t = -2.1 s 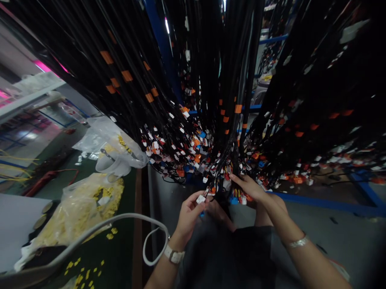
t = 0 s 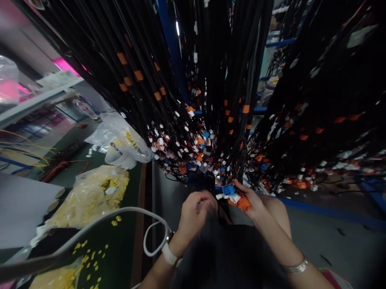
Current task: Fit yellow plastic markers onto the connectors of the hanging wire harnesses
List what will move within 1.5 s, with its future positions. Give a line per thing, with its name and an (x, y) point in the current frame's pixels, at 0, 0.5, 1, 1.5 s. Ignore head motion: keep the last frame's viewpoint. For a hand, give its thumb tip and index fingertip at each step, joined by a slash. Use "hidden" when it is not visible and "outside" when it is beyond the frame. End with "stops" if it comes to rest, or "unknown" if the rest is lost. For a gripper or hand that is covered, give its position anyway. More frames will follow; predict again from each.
black wire harness end with blue, white and orange connectors: (233, 195) (245, 197) (246, 200) (246, 200)
right hand: (233, 181)/(234, 183) (244, 184)/(245, 183) (248, 189)/(248, 188) (245, 184)/(247, 189)

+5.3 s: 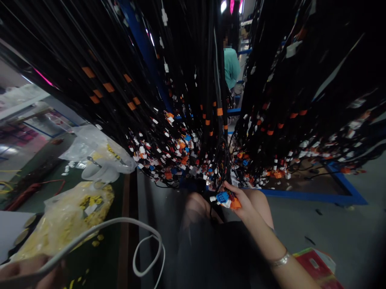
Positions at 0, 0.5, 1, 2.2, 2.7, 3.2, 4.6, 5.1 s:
black wire harness end with blue, white and orange connectors: (227, 199) (228, 200) (229, 200) (221, 202) (218, 202) stops
small bunch of yellow plastic markers: hidden (234, 278) (218, 205) (211, 204) stops
right hand: (223, 183)/(225, 185) (225, 183)/(226, 186) (226, 183)/(226, 188) (219, 185)/(220, 190) stops

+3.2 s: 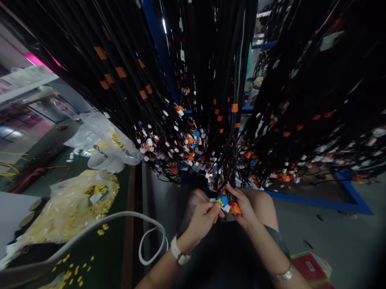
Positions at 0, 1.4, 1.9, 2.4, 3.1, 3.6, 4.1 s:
left hand: (221, 202)/(224, 217) (218, 207)/(220, 205) (217, 207)/(221, 198) (219, 209)/(223, 204) (219, 201)/(217, 206) (218, 201)/(216, 213) (219, 203)/(215, 213)

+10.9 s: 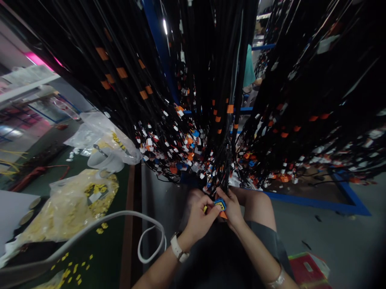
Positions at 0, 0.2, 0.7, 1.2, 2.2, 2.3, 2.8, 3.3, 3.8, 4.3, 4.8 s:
small bunch of yellow plastic markers: (218, 206) (217, 207) (217, 208) (215, 203) (210, 197) (210, 197) (213, 198) (213, 199) stops
left hand: (219, 205)/(214, 212) (220, 207)/(213, 212) (221, 208)/(211, 211) (219, 207)/(216, 199) (212, 198)/(211, 195) (212, 198)/(210, 195) (213, 200)/(212, 197) (214, 199)/(211, 199) (215, 199)/(212, 199) (215, 199)/(210, 206) (214, 198)/(211, 204)

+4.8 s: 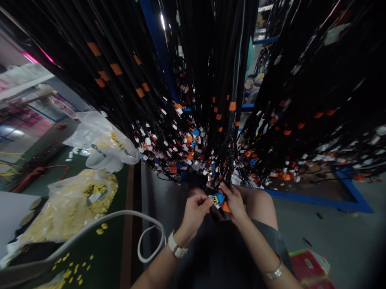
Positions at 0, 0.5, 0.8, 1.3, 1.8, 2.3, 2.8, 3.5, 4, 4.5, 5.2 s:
left hand: (215, 198)/(212, 204) (214, 197)/(212, 203) (215, 198)/(211, 204) (215, 199)/(211, 204) (212, 196)/(208, 202) (210, 197)/(213, 193) (211, 200)/(214, 195) (213, 197)/(209, 206) stops
right hand: (221, 183)/(222, 188) (221, 183)/(222, 188) (221, 183)/(223, 189) (221, 185)/(222, 189) (213, 195)/(218, 192) (216, 193)/(219, 191) stops

